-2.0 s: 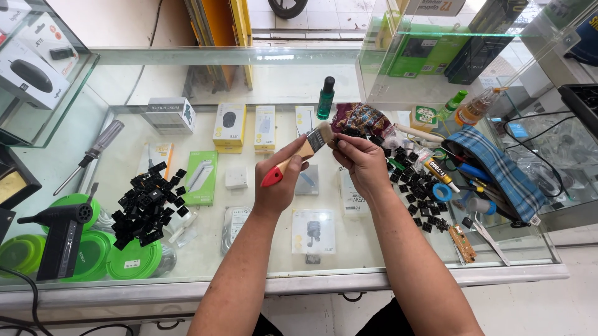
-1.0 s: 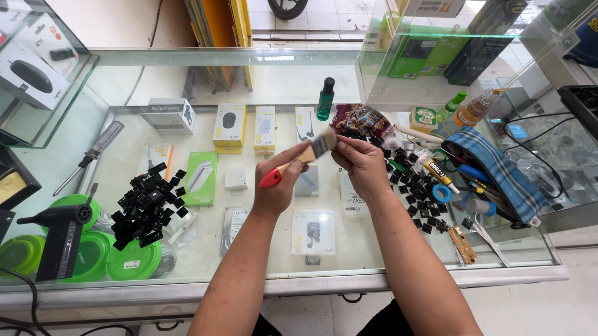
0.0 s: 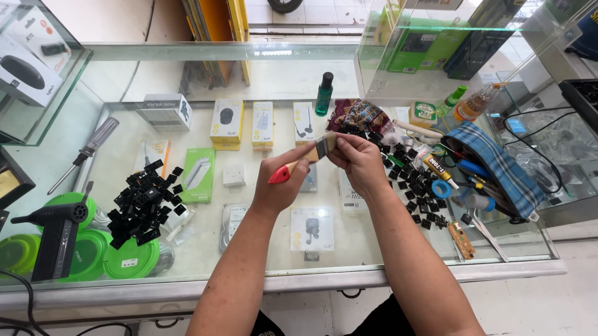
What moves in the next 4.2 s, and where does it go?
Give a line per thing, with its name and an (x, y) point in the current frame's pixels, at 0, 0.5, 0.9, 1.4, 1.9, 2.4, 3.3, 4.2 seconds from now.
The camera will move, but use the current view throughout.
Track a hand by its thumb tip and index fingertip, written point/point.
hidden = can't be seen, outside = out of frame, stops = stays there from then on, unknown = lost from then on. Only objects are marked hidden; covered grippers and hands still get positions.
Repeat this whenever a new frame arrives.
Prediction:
left hand: (305, 159)/(316, 140) (301, 161)/(311, 143) (299, 158)/(307, 139) (295, 161)/(307, 146) (296, 157)/(304, 136) (303, 158)/(312, 139) (304, 162)/(316, 148) (301, 156)/(311, 140)
right hand: (339, 139)/(334, 134) (334, 143)/(338, 121) (337, 144)/(345, 118) (341, 139)/(336, 127) stops

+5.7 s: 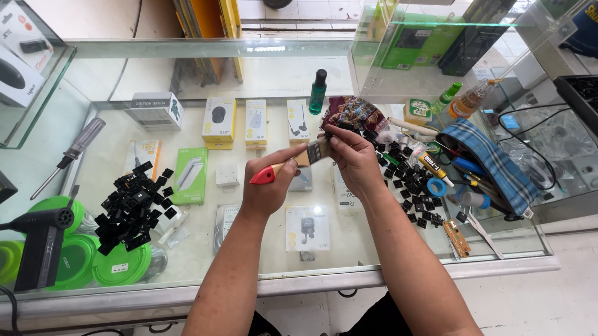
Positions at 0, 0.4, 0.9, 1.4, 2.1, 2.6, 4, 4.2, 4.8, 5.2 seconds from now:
wooden paintbrush with red handle tip: (293, 162) (290, 157) (289, 156) (287, 161) (288, 159) (284, 159) (286, 155) (294, 150) (276, 151) (271, 148)
small black keycap: (328, 137) (328, 142) (323, 138) (326, 138) (325, 140) (324, 141) hidden hidden (109, 218) hidden
left hand: (290, 162)/(302, 145) (288, 157)/(299, 138) (288, 157)/(293, 137) (287, 158)/(300, 144) (288, 155)/(299, 142) (282, 154)/(294, 144) (284, 155)/(291, 140) (293, 157)/(294, 140) (277, 153)/(283, 136) (272, 148)/(276, 132)

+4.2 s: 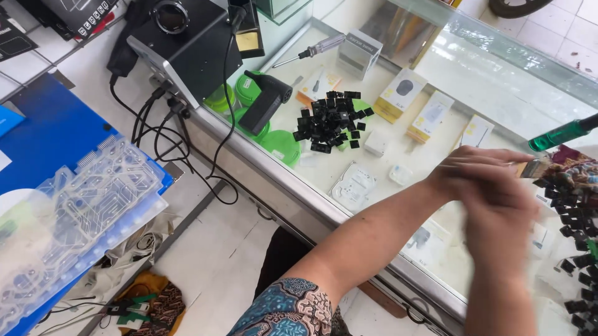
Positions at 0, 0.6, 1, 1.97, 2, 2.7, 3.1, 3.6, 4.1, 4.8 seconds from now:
wooden paintbrush with red handle tip: (520, 169) (500, 158) (490, 152) (507, 158) (509, 157) (522, 169) (518, 160) (515, 158) (511, 159) (523, 168)
small black keycap: hidden hidden hidden (568, 189) (564, 184) (540, 181) (534, 179) (536, 179) (540, 177) (552, 180)
left hand: (510, 175)/(532, 161) (502, 161)/(523, 150) (493, 153)/(508, 142) (518, 157)/(522, 149) (519, 157)/(526, 146) (529, 166)/(544, 157) (523, 167)/(538, 156) (526, 159)/(536, 149) (525, 158)/(531, 149) (536, 170)/(544, 158)
right hand: (455, 176)/(464, 170) (358, 129)/(349, 122) (518, 253)/(524, 239) (577, 196)/(576, 179) (573, 191)/(572, 175) (546, 181)/(541, 171) (542, 182)/(538, 171) (543, 181)/(540, 170) (539, 184)/(561, 167) (554, 183)/(574, 164)

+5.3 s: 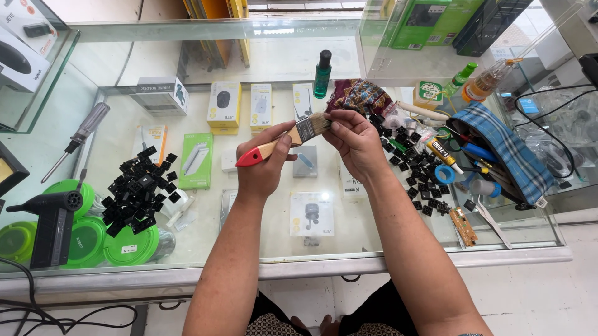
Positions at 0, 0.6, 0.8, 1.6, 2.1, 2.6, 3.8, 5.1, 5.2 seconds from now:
wooden paintbrush with red handle tip: (285, 141) (289, 148) (291, 150) (286, 151) (290, 152) (282, 146) (286, 145) (292, 148) (287, 142)
left hand: (288, 136)/(293, 120) (294, 145)/(302, 133) (294, 147)/(303, 136) (291, 144)/(299, 133) (296, 145)/(304, 136) (285, 140)/(293, 128) (290, 142)/(297, 129) stops
right hand: (334, 124)/(333, 111) (331, 126)/(330, 120) (330, 126)/(329, 119) (327, 129)/(327, 121) (325, 129)/(325, 122) (331, 125)/(328, 117) stops

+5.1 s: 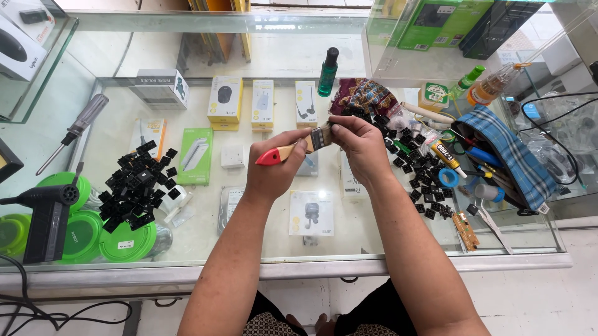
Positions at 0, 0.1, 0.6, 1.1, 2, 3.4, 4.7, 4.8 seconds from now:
wooden paintbrush with red handle tip: (297, 147) (292, 140) (293, 139) (298, 146) (298, 144) (292, 138) (269, 124) (278, 125)
small black keycap: (331, 126) (330, 123) (330, 126) (330, 127) (329, 129) (336, 128) (332, 129) (317, 142)
left hand: (300, 138)/(308, 126) (297, 136)/(305, 124) (297, 135)/(304, 124) (304, 140)/(312, 127) (307, 141)/(315, 127) (299, 135)/(304, 121) (278, 124)/(273, 107) (286, 126)/(280, 107)
right hand: (332, 126)/(333, 117) (334, 125)/(334, 116) (331, 126)/(331, 115) (331, 127)/(334, 119) (331, 129)/(332, 121) (337, 125)/(330, 118) (336, 131)/(332, 123) (316, 147)/(318, 132)

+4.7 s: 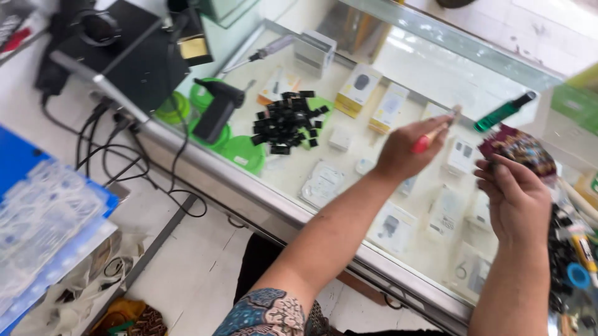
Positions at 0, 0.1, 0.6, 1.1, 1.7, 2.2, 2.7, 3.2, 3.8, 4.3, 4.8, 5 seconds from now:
wooden paintbrush with red handle tip: (436, 132) (441, 136) (450, 143) (434, 140) (438, 144) (435, 140) (443, 146) (454, 159) (455, 161) (461, 166) stops
small black keycap: (491, 166) (481, 170) (305, 134) hidden hidden hidden hidden hidden hidden hidden hidden hidden
small black keycap: hidden hidden hidden hidden (543, 256) (523, 207) (478, 166) (489, 177) (482, 172) (488, 176) stops
left hand: (444, 135)/(452, 119) (448, 141)/(456, 123) (453, 148)/(464, 132) (444, 149)/(455, 134) (445, 142)/(454, 134) (444, 138)/(449, 129) (451, 143)/(458, 139) (461, 155)/(468, 149) (465, 162)/(475, 152) stops
right hand: (495, 169)/(493, 160) (477, 173)/(488, 162) (308, 140)/(302, 128) (428, 211)/(423, 199) (543, 264)/(551, 253) (526, 214)/(533, 202) (481, 171)/(507, 148) (489, 180)/(537, 147) (490, 177)/(527, 150) (490, 175)/(516, 150) (486, 175)/(494, 157) (486, 174)/(493, 159)

